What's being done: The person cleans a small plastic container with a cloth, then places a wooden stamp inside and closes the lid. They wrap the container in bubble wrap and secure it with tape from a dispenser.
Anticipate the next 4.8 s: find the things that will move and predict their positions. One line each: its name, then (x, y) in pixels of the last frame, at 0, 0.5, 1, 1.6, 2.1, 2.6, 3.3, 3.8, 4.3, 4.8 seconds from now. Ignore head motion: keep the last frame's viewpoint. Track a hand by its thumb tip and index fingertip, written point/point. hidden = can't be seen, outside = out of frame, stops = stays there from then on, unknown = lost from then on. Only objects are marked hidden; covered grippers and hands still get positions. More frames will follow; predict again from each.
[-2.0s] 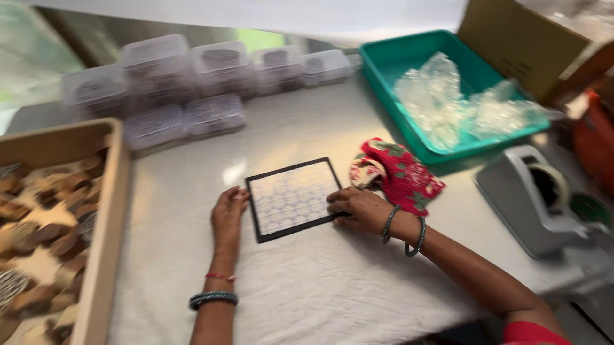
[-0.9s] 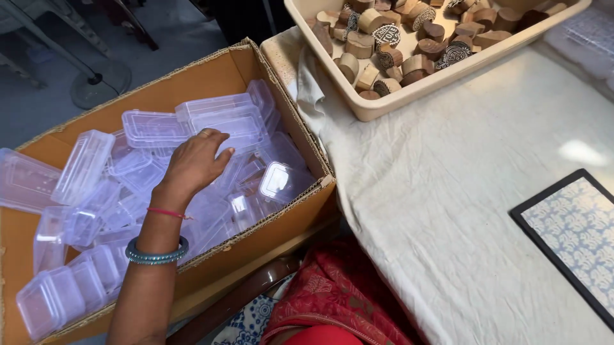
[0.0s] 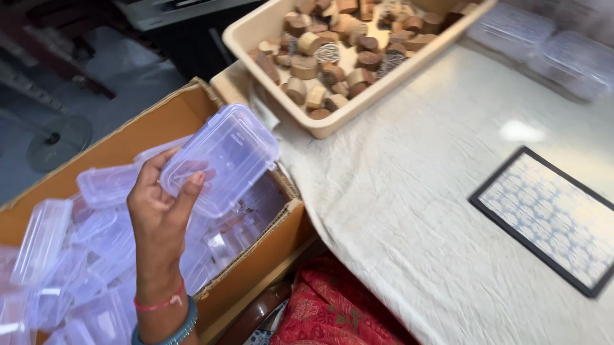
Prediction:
clear plastic hinged container: (221, 161) (524, 200) (592, 225) (562, 213) (548, 207) (556, 214) (554, 210) (551, 223) (561, 213) (561, 198)
left hand: (207, 172)/(194, 149) (498, 164)/(498, 167) (567, 213)/(569, 165) (528, 235)/(552, 152) (519, 235)/(550, 155) (521, 235)/(549, 155) (510, 233)/(548, 151) (539, 205)/(545, 157) (519, 215)/(568, 163) (505, 196)/(560, 141)

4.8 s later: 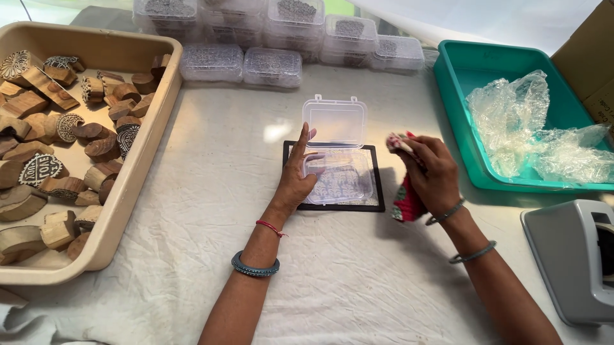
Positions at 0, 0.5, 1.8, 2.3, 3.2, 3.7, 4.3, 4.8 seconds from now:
clear plastic hinged container: (337, 159) (329, 162) (325, 148) (316, 139) (318, 153) (327, 150) (286, 135) (308, 144)
red floral cloth: (407, 180) (340, 153) (335, 209) (325, 185) (350, 221) (340, 208) (324, 205) (351, 166)
left hand: (312, 179)/(306, 123) (311, 179)/(304, 122) (297, 142)/(308, 142) (295, 145)/(307, 143) (288, 140)/(304, 148) (296, 142)/(312, 154) (251, 150)/(273, 144) (271, 142)/(292, 144)
right hand: (403, 157)/(404, 143) (333, 131)/(334, 112) (328, 195)/(318, 185) (325, 180)/(311, 160) (334, 194)/(333, 189) (331, 192)/(338, 182) (326, 204)/(327, 184) (346, 157)/(349, 146)

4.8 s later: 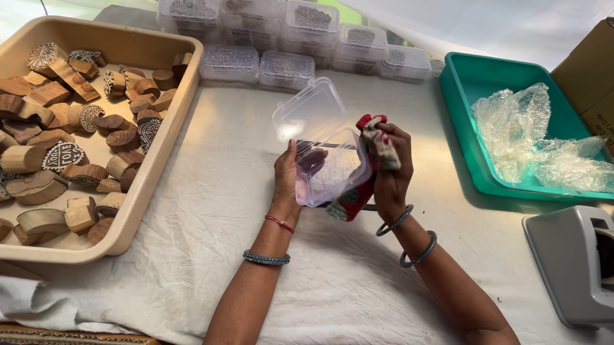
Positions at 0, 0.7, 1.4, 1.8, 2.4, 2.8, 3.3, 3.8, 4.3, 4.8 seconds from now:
clear plastic hinged container: (322, 146) (341, 155) (314, 143) (308, 137) (311, 129) (314, 131) (309, 126) (340, 173) (324, 189) (329, 186)
red floral cloth: (369, 165) (382, 185) (367, 172) (343, 170) (344, 159) (355, 138) (377, 195) (385, 154) (341, 179) (349, 187)
left hand: (288, 141)/(307, 145) (312, 139)/(317, 124) (306, 148)/(309, 144) (303, 153)/(311, 153) (315, 152)/(324, 140) (315, 153)/(325, 142) (304, 141)/(299, 125) (322, 166)/(322, 136) (308, 168)/(308, 165) (303, 168)/(303, 161)
right hand: (362, 158)/(366, 147) (382, 156)/(367, 154) (370, 156)/(373, 139) (331, 194)/(320, 179) (355, 155)/(356, 127) (355, 147)/(349, 118) (391, 176)/(383, 169) (396, 143)/(381, 128) (328, 184)/(311, 170) (329, 158)/(321, 157)

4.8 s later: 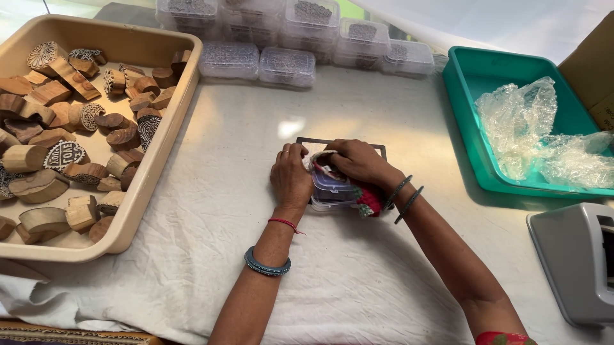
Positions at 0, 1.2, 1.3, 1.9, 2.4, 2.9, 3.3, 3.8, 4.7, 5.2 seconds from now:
clear plastic hinged container: (333, 184) (331, 148) (327, 149) (328, 134) (332, 143) (326, 145) (332, 140) (339, 143) (361, 171) (355, 173)
red floral cloth: (353, 186) (376, 177) (366, 175) (352, 185) (367, 175) (356, 186) (356, 201) (356, 228) (342, 162) (350, 169)
left hand: (306, 167)/(307, 160) (310, 150)/(315, 145) (310, 148)/(316, 146) (306, 146)/(320, 146) (315, 138)/(329, 141) (303, 136)/(324, 136) (311, 139)/(329, 140) (318, 143)/(331, 133) (351, 169)/(345, 150) (339, 175)/(340, 146)
right hand: (332, 156)/(324, 155) (384, 161)/(378, 134) (368, 170)/(364, 144) (337, 207)/(325, 195) (380, 162)/(362, 142) (353, 178)/(339, 162) (335, 197)/(321, 172) (335, 192)/(330, 187) (354, 170)/(341, 144) (356, 186)/(345, 165)

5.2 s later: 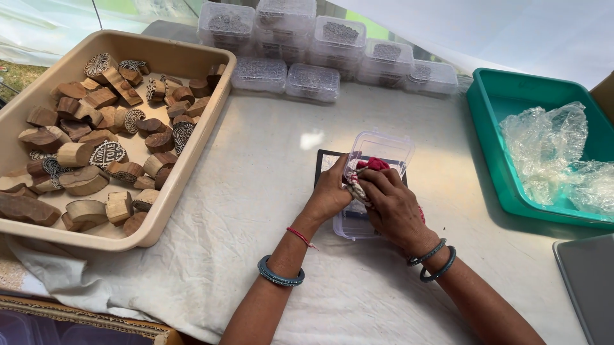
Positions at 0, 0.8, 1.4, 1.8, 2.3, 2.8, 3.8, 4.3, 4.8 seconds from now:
clear plastic hinged container: (372, 186) (363, 203) (341, 157) (365, 163) (363, 159) (362, 157) (333, 144) (359, 165) (388, 178)
red floral cloth: (367, 182) (375, 177) (397, 194) (377, 218) (377, 201) (374, 202) (399, 212) (391, 204) (377, 224)
left hand: (356, 188)/(359, 159) (351, 191)/(365, 154) (327, 156)/(326, 140) (348, 159)/(356, 155) (345, 155)/(356, 154) (346, 154)/(354, 151) (310, 143)/(326, 140) (326, 151)/(343, 158) (354, 163)/(358, 140)
right hand: (373, 198)/(363, 178) (386, 186)/(373, 153) (417, 184)/(403, 161) (354, 208)/(342, 187) (374, 209)/(355, 181) (370, 188)/(360, 165) (400, 193)/(391, 186) (405, 177)/(391, 166) (377, 171)/(355, 172)

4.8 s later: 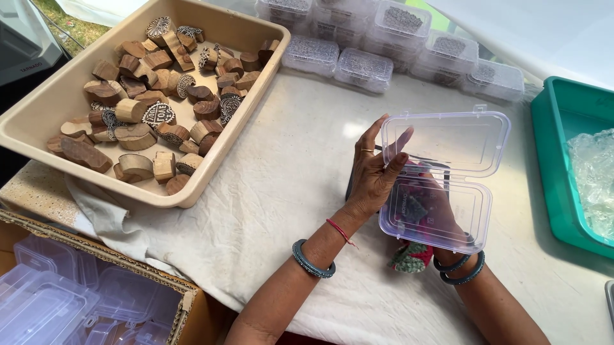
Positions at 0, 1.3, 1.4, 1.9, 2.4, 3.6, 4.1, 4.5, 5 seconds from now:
clear plastic hinged container: (440, 179) (410, 173) (407, 171) (408, 163) (408, 161) stops
red floral cloth: (414, 225) (527, 248) stops
left hand: (407, 158)/(413, 135) (386, 147)/(391, 155) (384, 146)/(385, 148) (380, 166)/(374, 156) (387, 184)/(375, 160) outside unknown
right hand: (426, 171)/(400, 168) (421, 186)/(421, 179) (419, 180)/(415, 179) (423, 170)/(426, 172) (434, 183)/(439, 179) (439, 181)/(442, 175) (437, 182)/(440, 176) (432, 179)/(434, 173) (438, 178)/(440, 172)

